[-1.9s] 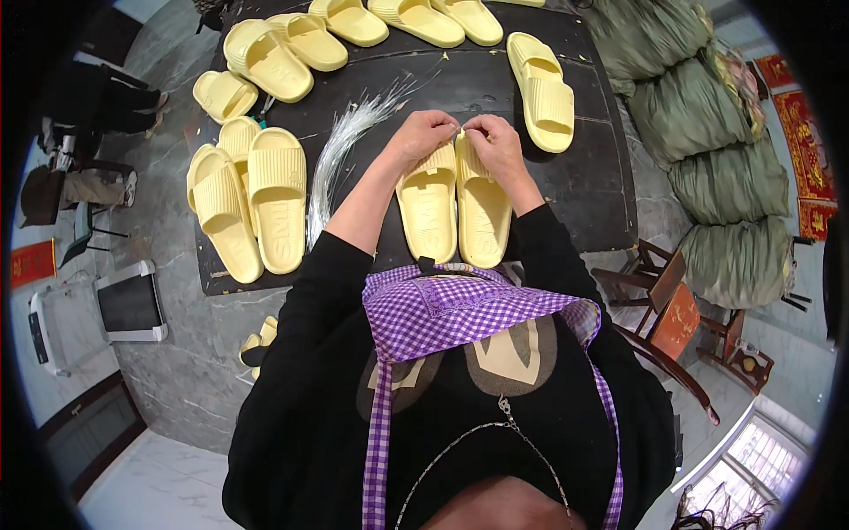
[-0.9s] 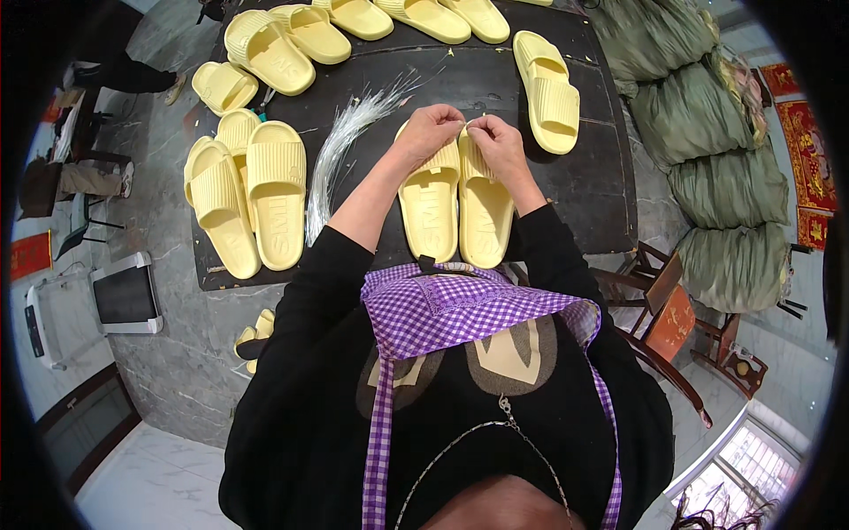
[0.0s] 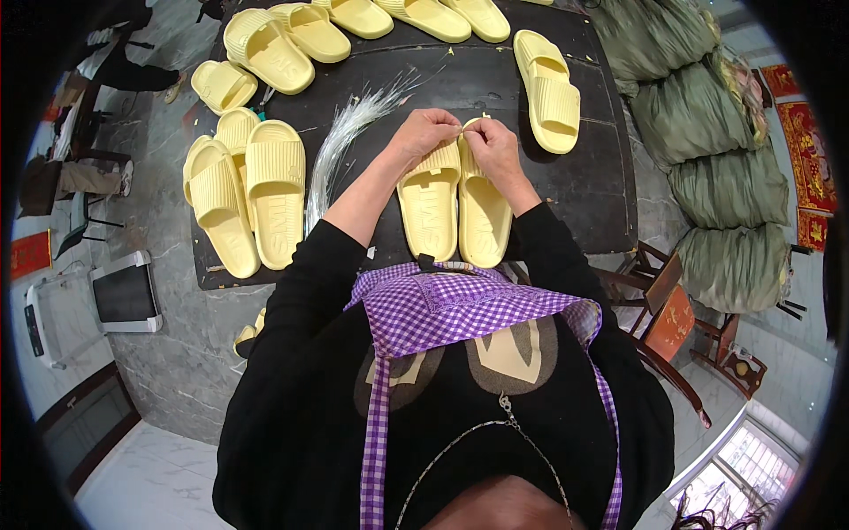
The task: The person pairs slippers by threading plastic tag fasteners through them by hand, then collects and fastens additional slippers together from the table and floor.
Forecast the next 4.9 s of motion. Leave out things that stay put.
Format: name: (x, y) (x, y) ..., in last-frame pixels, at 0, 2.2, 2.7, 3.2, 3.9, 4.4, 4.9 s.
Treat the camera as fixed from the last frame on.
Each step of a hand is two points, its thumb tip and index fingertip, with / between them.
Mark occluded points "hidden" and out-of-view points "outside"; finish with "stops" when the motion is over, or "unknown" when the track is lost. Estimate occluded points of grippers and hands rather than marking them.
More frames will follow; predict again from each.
yellow ribbed slipper: (428, 197) (299, 42) (314, 47) stops
yellow ribbed slipper: (484, 200) (368, 27) stops
yellow ribbed slipper: (556, 106) (556, 106) (556, 113) (470, 162) (453, 178) (457, 199) (457, 199)
yellow ribbed slipper: (540, 60) (540, 60) (548, 62) (521, 124) (544, 161) (514, 168) (506, 179)
left hand: (459, 131)/(460, 130) (276, 69)/(259, 68) (310, 155)/(299, 140) (439, 193)/(442, 198) (406, 139)/(414, 127) (370, 135)/(358, 133) (361, 143)/(355, 146)
right hand: (471, 132)/(471, 133) (440, 48)/(445, 22) (563, 97)/(569, 89) (518, 131)/(529, 121) (565, 152)/(561, 109) (533, 159)/(529, 121) (534, 164)/(528, 132)

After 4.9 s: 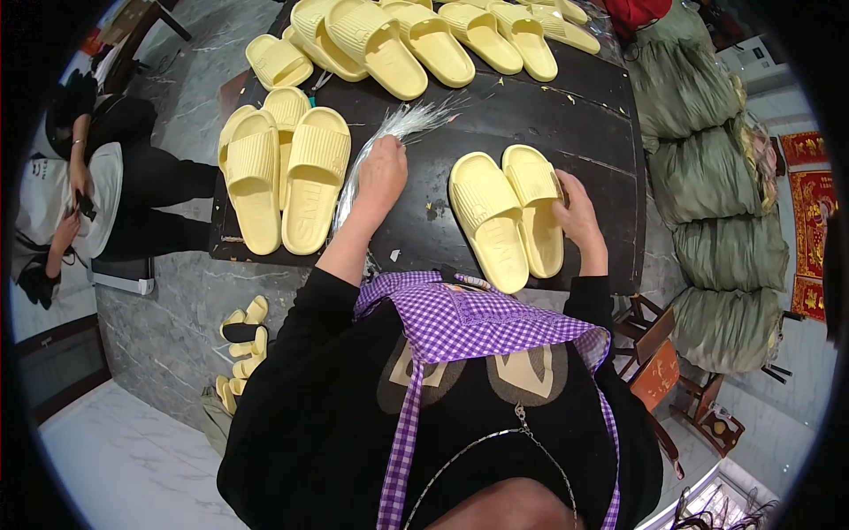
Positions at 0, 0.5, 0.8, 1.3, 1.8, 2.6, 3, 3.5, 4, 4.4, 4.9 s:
clear plastic tag fastener: hidden hidden (409, 139) (424, 137) (430, 142) (491, 199) (522, 246) (543, 246) (542, 228) (543, 224) (541, 215)
left hand: (404, 148)/(397, 150) (403, 146)/(398, 146) (407, 149)/(403, 144) (415, 145)/(410, 144) (420, 165)/(419, 159) (497, 182)/(498, 180) (518, 234)/(516, 237) (519, 256)/(523, 257) (527, 233)/(530, 234) (530, 229)/(535, 231) (532, 226)/(536, 231)
right hand: (560, 201)/(559, 170) (568, 192)/(569, 165) (550, 172)/(548, 152) (469, 143)/(464, 131) (436, 126)/(430, 126) (486, 209)/(476, 213) (535, 246)/(525, 245) (568, 209)/(563, 203) (541, 160)/(537, 154) (536, 168)/(538, 170) (533, 159)/(536, 158)

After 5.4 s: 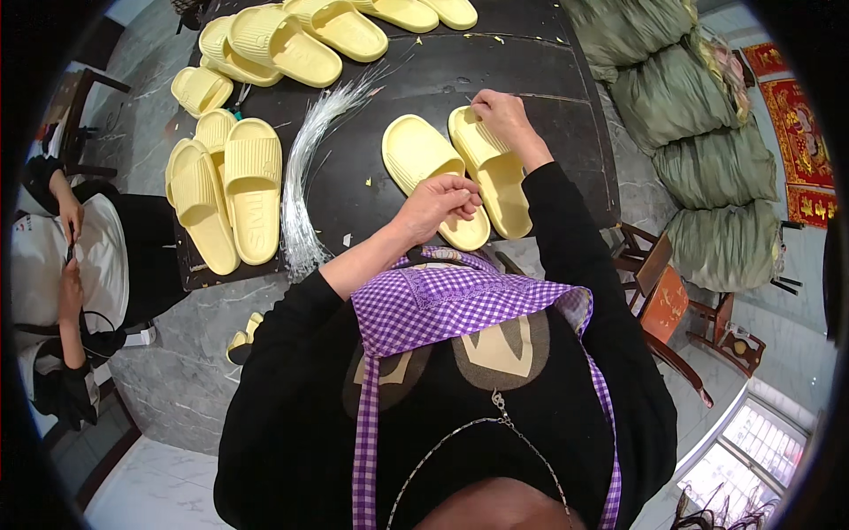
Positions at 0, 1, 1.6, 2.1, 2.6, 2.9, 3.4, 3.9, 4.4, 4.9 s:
yellow ribbed slipper: (430, 175) (430, 175) (430, 175) (430, 175) (404, 164) (415, 168) (415, 171) (419, 167) (417, 181) (415, 186)
yellow ribbed slipper: (492, 171) (497, 176) (499, 190) (484, 176) (472, 172) (478, 179) (471, 183) (475, 180) (469, 186) (473, 188)
clear plastic tag fastener: (479, 166) (481, 153) (490, 189) (469, 114) (427, 124) (441, 130) (438, 131) (448, 139) (439, 111) (445, 116)
left hand: (466, 192)/(475, 188) (469, 174)/(475, 167) (482, 214)/(491, 220) (441, 167)/(448, 171) (428, 160)/(432, 165) (438, 180)/(441, 180) (437, 175)/(440, 178) (441, 170)/(442, 181) (435, 118)/(432, 113) (438, 118)/(440, 116)
right hand: (479, 105)/(478, 103) (490, 110)/(489, 108) (494, 130)/(494, 125) (478, 111)/(479, 107) (428, 116)/(430, 118) (441, 122)/(440, 125) (433, 118)/(432, 122) (447, 105)/(446, 104) (443, 109)/(440, 107) (456, 118)/(452, 115)

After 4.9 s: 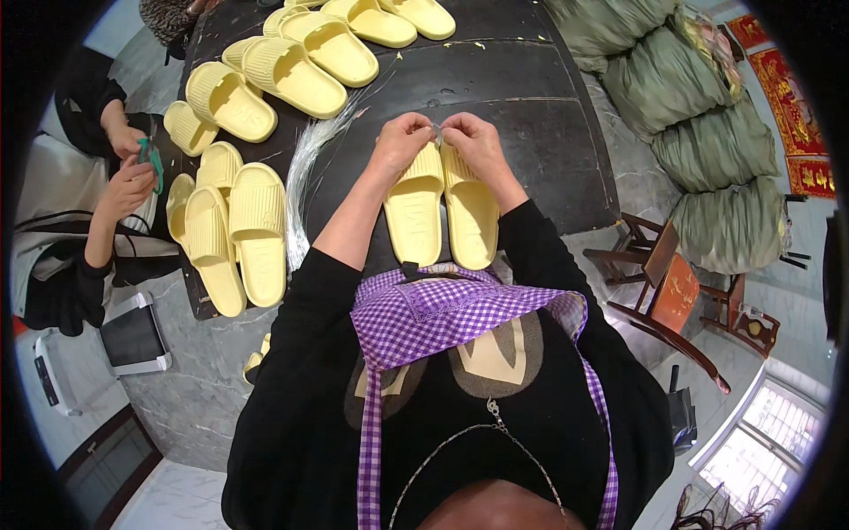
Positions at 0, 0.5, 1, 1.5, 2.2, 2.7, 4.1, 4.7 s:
yellow ribbed slipper: (414, 203) (417, 204) (418, 204) (418, 205) (418, 204) (417, 206) (337, 38) (287, 39)
yellow ribbed slipper: (470, 204) (475, 202) (475, 203) (474, 204) (474, 202) (472, 204) (390, 8) (332, 12)
left hand: (430, 133)/(432, 130) (431, 134)/(433, 132) (434, 134)/(436, 132) (433, 135)/(434, 135) (437, 135)/(438, 136) (436, 138)/(438, 137) (314, 90)/(283, 76) (273, 263)/(238, 261)
right hand: (447, 131)/(444, 128) (450, 126)/(447, 122) (450, 129)/(446, 126) (447, 133)/(447, 132) (446, 133)/(446, 133) (445, 132)/(447, 128) (447, 13)/outside (330, 167)/(307, 156)

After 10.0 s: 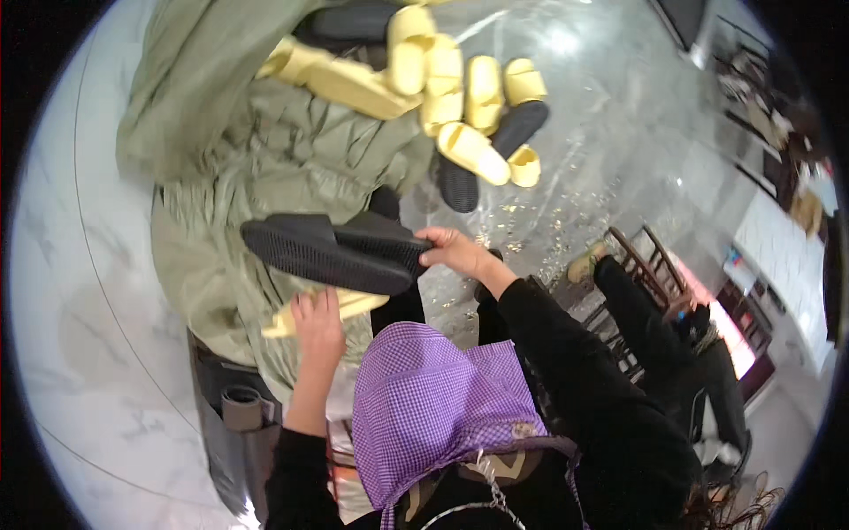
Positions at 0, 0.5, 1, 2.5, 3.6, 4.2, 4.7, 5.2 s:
nested pair of black slippers: (337, 252) (611, 385) (642, 492) outside hidden hidden hidden hidden
nested pair of yellow slippers: (328, 310) (480, 404) (610, 481) outside hidden hidden hidden hidden
nested pair of yellow slippers: (302, 45) (302, 45) (302, 45) (302, 45) (302, 45) (302, 45) (303, 56) (322, 116)
nested pair of yellow slippers: (361, 87) (361, 87) (361, 87) (361, 87) (361, 87) (361, 87) (367, 55) (388, 89)
left hand: (336, 310)/(332, 285) (464, 398)/(494, 375) (606, 477)/(624, 472) outside (383, 272)/(374, 253) (304, 66)/(305, 55) (290, 49)/(295, 41) (316, 127)/(308, 109)
right hand: (426, 258)/(412, 239) (572, 372)/(576, 346) (575, 482)/(585, 467) outside/(547, 528) (492, 437)/(483, 432) (463, 152)/(469, 139) (387, 103)/(408, 72) (364, 129)/(385, 115)

